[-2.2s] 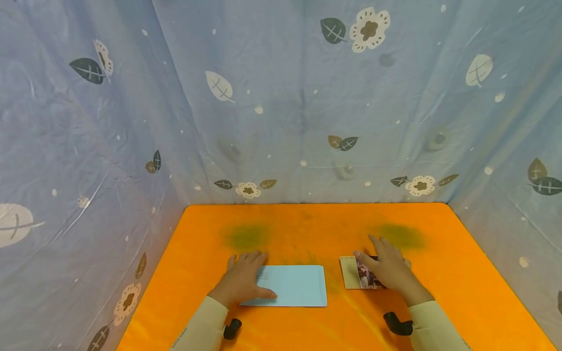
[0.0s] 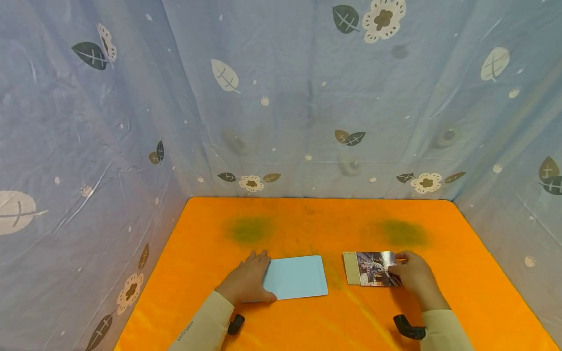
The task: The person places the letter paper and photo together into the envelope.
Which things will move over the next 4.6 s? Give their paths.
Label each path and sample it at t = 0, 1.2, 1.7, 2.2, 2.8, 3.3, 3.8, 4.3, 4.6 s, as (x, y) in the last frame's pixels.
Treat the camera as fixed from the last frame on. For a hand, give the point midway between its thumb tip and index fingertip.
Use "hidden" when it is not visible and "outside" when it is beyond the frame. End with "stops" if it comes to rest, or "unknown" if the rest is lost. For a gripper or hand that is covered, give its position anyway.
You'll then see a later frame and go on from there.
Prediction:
dark colorful photo: (378, 268) (371, 261) (358, 262) (347, 265) (340, 271) (336, 277) (332, 279) (330, 279) (327, 279)
right hand: (395, 262) (393, 255) (380, 258) (369, 264) (361, 269) (357, 273) (352, 275) (349, 275) (347, 275)

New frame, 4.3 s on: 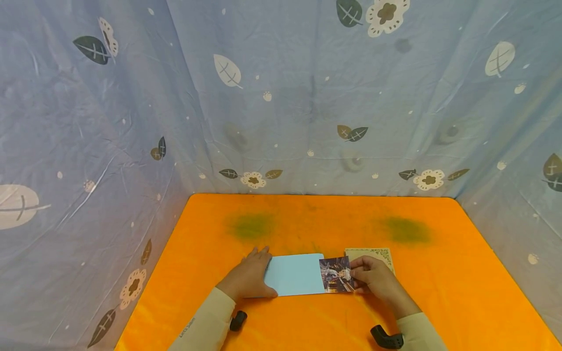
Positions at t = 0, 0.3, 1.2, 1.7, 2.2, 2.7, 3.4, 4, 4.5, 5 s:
dark colorful photo: (332, 275) (329, 275) (323, 274) (321, 276) (320, 276) (322, 276) (323, 276) (323, 275) (322, 273) hidden
right hand: (352, 271) (349, 272) (342, 272) (338, 272) (339, 271) (333, 271) (332, 271) (329, 270) (325, 270) (324, 270)

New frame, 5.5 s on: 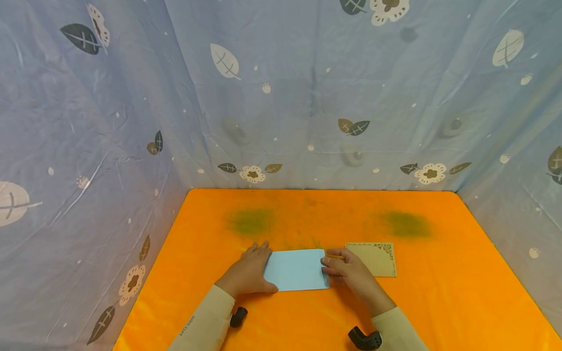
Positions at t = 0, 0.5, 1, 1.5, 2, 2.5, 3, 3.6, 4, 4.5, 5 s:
tan folded letter paper: (371, 259) (371, 259) (371, 259) (371, 260) (371, 260) (371, 260) (365, 262) (356, 263) (348, 264) stops
right hand: (328, 257) (344, 251) (367, 247) (375, 247) (385, 247) (394, 247) (396, 246) (384, 248) (380, 248) (371, 256) (373, 256)

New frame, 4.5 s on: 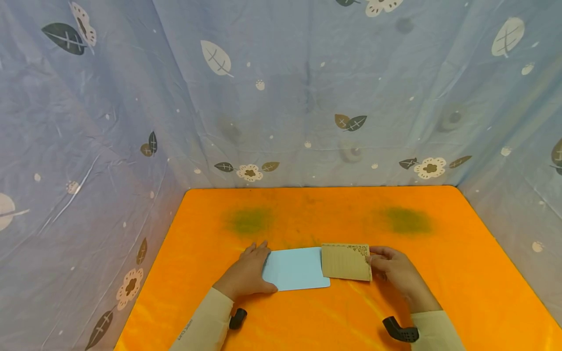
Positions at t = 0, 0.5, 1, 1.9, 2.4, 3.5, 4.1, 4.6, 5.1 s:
tan folded letter paper: (346, 262) (349, 260) (350, 257) (344, 260) (342, 262) (344, 268) (340, 266) (335, 267) (334, 267)
right hand: (371, 254) (372, 254) (374, 253) (368, 258) (367, 261) (367, 261) (363, 257) (358, 259) (360, 268)

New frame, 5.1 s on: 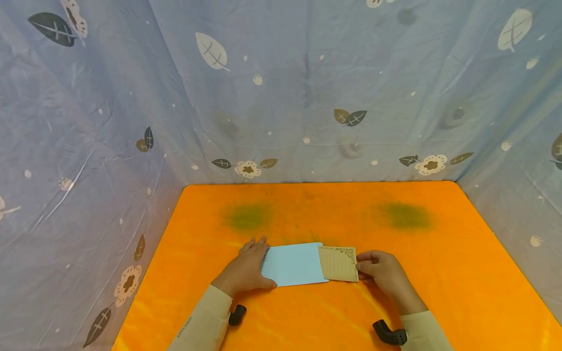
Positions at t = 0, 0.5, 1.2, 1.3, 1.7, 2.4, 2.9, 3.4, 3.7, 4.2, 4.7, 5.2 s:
tan folded letter paper: (333, 263) (329, 262) (326, 262) (325, 262) (324, 262) (323, 263) (324, 263) (324, 263) (324, 262) (323, 263) (322, 263) (320, 259)
right hand: (359, 264) (355, 261) (350, 260) (350, 259) (350, 258) (344, 257) (341, 259) (337, 259) (336, 258) (333, 259) (330, 258) (325, 258)

